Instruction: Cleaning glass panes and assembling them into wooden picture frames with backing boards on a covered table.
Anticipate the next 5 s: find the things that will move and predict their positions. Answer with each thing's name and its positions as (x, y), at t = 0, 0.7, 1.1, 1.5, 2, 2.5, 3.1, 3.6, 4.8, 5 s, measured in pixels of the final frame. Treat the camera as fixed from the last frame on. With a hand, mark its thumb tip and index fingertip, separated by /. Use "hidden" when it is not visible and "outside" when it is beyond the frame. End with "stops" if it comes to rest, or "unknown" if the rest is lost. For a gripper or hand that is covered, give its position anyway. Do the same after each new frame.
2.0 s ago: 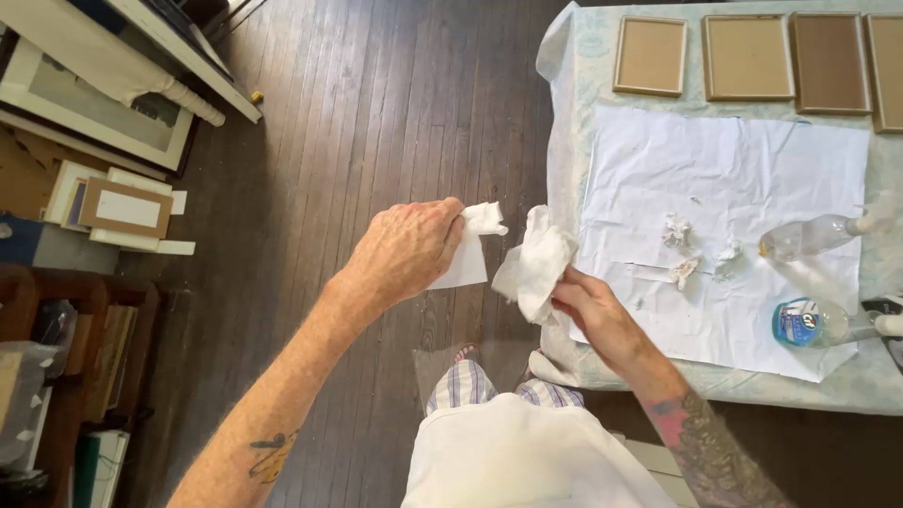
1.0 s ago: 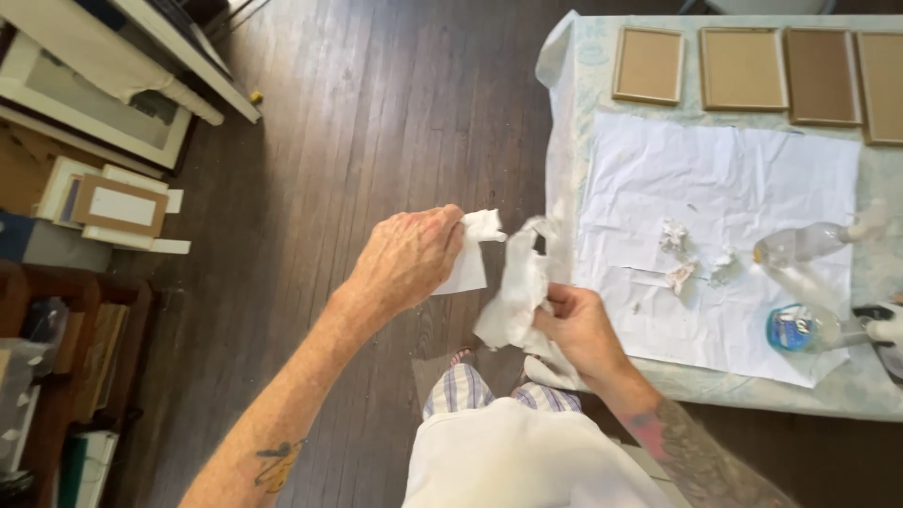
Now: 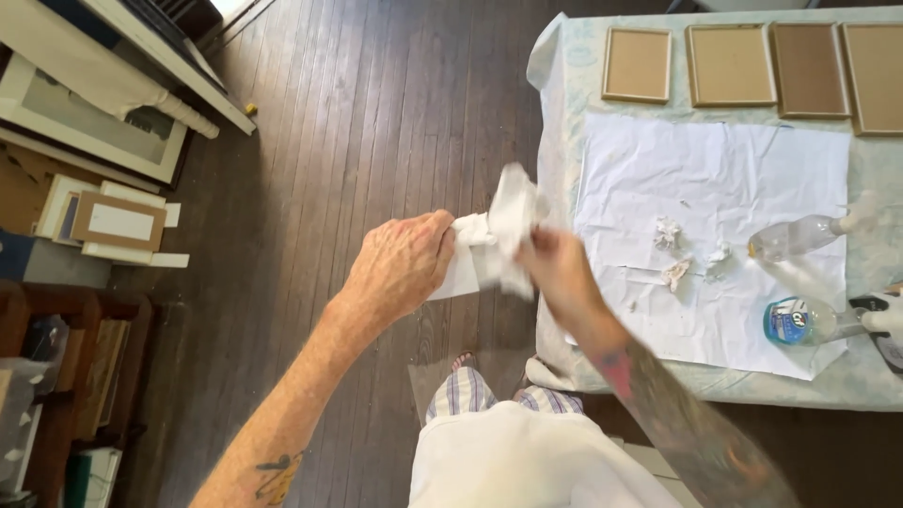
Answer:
clear glass pane: (463, 333) (467, 332) (466, 333) (461, 348) (436, 341) (435, 339) (446, 348) (444, 346) stops
folded white tissue: (461, 261) (464, 261) (464, 261) (436, 256) (389, 265) (397, 264) (411, 267) (417, 263) (391, 270) (397, 265)
large crumpled white tissue: (511, 226) (507, 215) (507, 215) (484, 254) (520, 399) (480, 327) (461, 273) (481, 311) (533, 436) (489, 346)
left hand: (450, 228)/(442, 256) (453, 227)/(447, 252) (451, 227)/(441, 253) (423, 230)/(417, 250) (373, 243)/(373, 260) (382, 243)/(383, 259) (398, 246)/(396, 262) (406, 240)/(405, 256) (379, 251)/(383, 261) (386, 245)/(388, 257)
right hand: (510, 248)/(509, 241) (503, 224)/(507, 212) (503, 220)/(505, 216) (474, 262)/(485, 258) (516, 404)/(512, 405) (486, 373)/(489, 359) (460, 284)/(468, 280) (483, 316)/(489, 312) (551, 462)/(531, 452) (487, 356)/(492, 348)

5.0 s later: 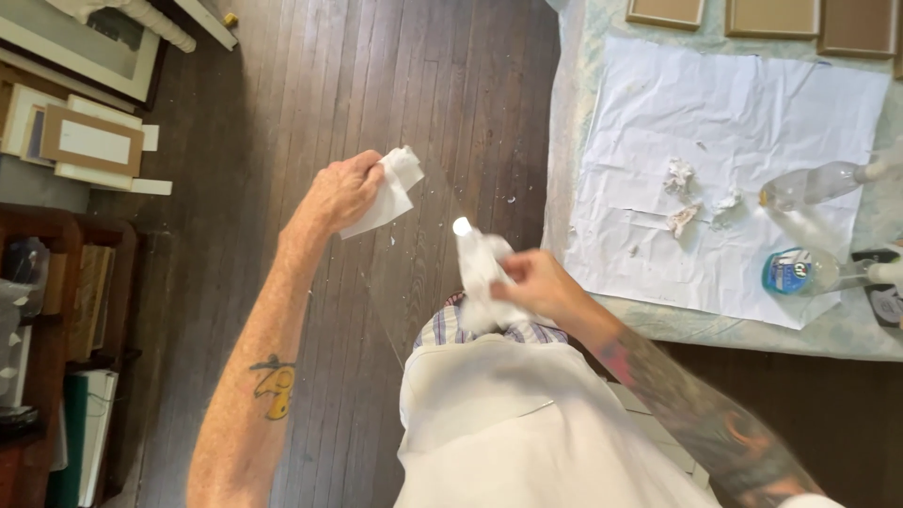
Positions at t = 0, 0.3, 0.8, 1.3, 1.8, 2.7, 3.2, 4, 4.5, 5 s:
clear glass pane: (433, 275) (430, 276) (440, 271) (441, 264) (438, 266) (438, 259) (433, 265) (433, 214) (534, 76) outside
folded white tissue: (391, 190) (379, 195) (401, 186) (407, 177) (406, 178) (413, 173) (412, 176) (373, 117) outside (362, 163)
large crumpled white tissue: (485, 279) (522, 344) (468, 208) (502, 265) (534, 355) (511, 275) (524, 31) (643, 294) (647, 278) hidden
left hand: (380, 167)/(382, 181) (368, 171)/(369, 187) (389, 159)/(390, 174) (395, 152)/(396, 168) (393, 155)/(395, 170) (399, 146)/(397, 168) (392, 149)/(391, 177) (379, 111)/(368, 122) outside (341, 157)/(334, 141)
right hand: (484, 289)/(489, 281) (519, 397)/(514, 377) (460, 225)/(470, 209) (491, 280)/(504, 264) (532, 386)/(521, 336) (513, 305)/(508, 258) (518, 34)/(538, 5) (646, 299)/(654, 298) (655, 284)/(665, 273) unknown

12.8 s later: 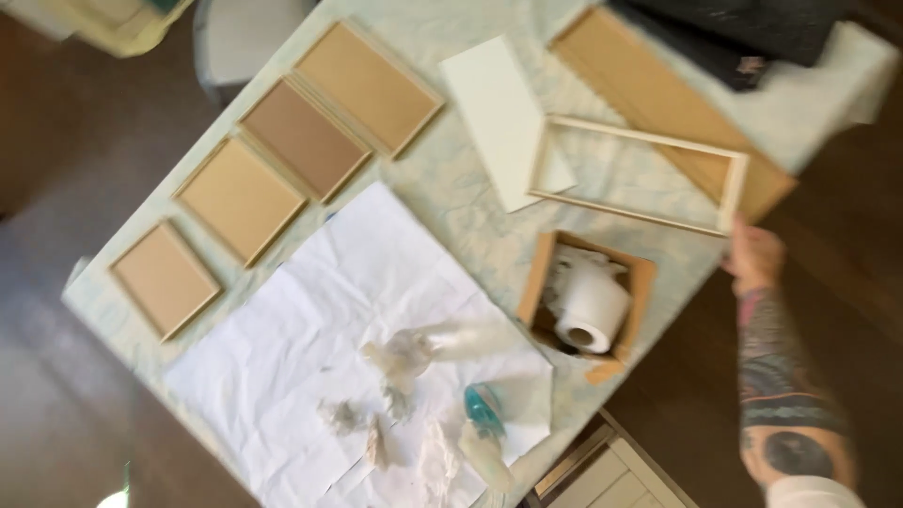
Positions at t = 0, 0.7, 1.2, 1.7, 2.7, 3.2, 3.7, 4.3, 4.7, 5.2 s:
long empty gold wooden picture frame: (638, 174) (459, 291) (198, 461) outside outside outside outside outside outside outside

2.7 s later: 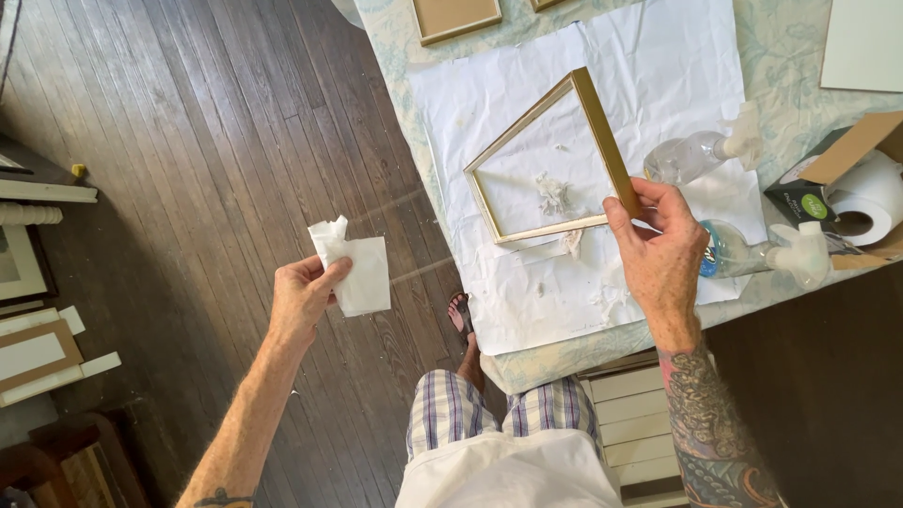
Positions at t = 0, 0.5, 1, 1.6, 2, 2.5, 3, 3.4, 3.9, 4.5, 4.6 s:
clear glass pane: (402, 243) (407, 238) (410, 233) (400, 230) (407, 241) (377, 277) (344, 293) (339, 281) (342, 281) (382, 268) (387, 263)
folded white tissue: (354, 270) (360, 260) (369, 257) (354, 263) (367, 269) (305, 335) (279, 356) (248, 342) (260, 346) (325, 303) (331, 297)
long empty gold wooden picture frame: (550, 162) (546, 156) (531, 163) (505, 170) (495, 173) (517, 166) (509, 125) (783, 123) (583, 184) (519, 178) (524, 177)
left hand: (356, 257)/(348, 253) (362, 250)/(352, 246) (367, 246)/(359, 243) (351, 253)/(344, 251) (357, 264)/(349, 261) (293, 329)/(301, 324) (264, 350)/(270, 340) (228, 340)/(235, 329) (246, 343)/(253, 335) (320, 293)/(317, 289) (329, 284)/(324, 281)
right hand: (605, 201)/(631, 184) (599, 200)/(624, 183) (566, 219)/(593, 194) (547, 222)/(564, 189) (532, 211)/(540, 172) (542, 164)/(574, 117) (497, 51)/(512, 46) (861, 237)/outside (632, 115)/(569, 168) (601, 196)/(578, 215) (603, 195)/(580, 215)

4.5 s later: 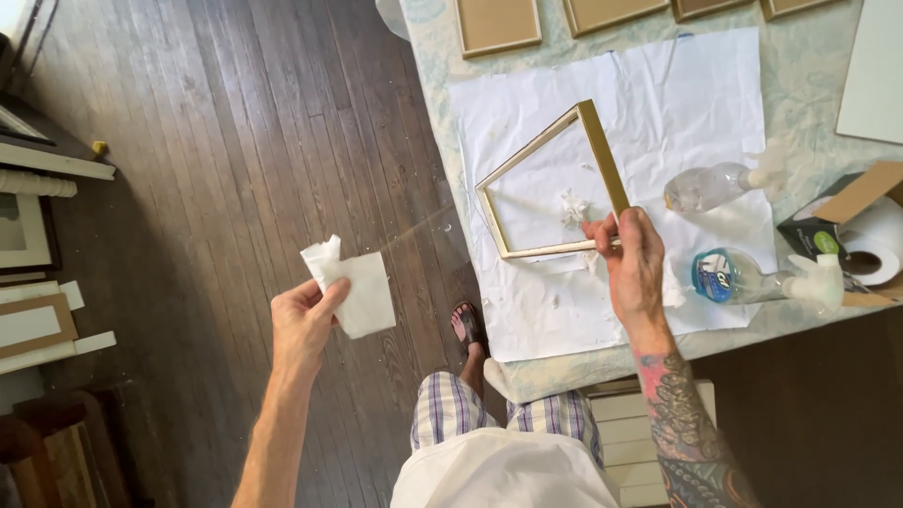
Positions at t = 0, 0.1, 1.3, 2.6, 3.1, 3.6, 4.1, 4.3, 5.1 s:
clear glass pane: (412, 261) (417, 257) (434, 240) (431, 231) (429, 230) (428, 227) (444, 220) (454, 217) (498, 210)
folded white tissue: (354, 289) (361, 284) (386, 269) (386, 252) (382, 254) (381, 249) (418, 233) (445, 231) (487, 248)
long empty gold wooden picture frame: (553, 186) (557, 186) (562, 183) (553, 188) (565, 188) (553, 192) (532, 194) (523, 195) (533, 196)
left hand: (352, 279)/(347, 276) (362, 271)/(354, 268) (389, 259)/(380, 254) (383, 241)/(374, 238) (378, 243)/(371, 240) (377, 236)/(370, 234) (408, 227)/(404, 228) (433, 224)/(431, 226) (469, 234)/(486, 239)
right hand: (631, 209)/(606, 226) (633, 209)/(607, 226) (632, 214)/(607, 229) (617, 222)/(591, 238) (643, 222)/(612, 228) (617, 231)/(592, 221) (569, 234)/(567, 205) (546, 241)/(560, 196) (549, 238)/(556, 193)

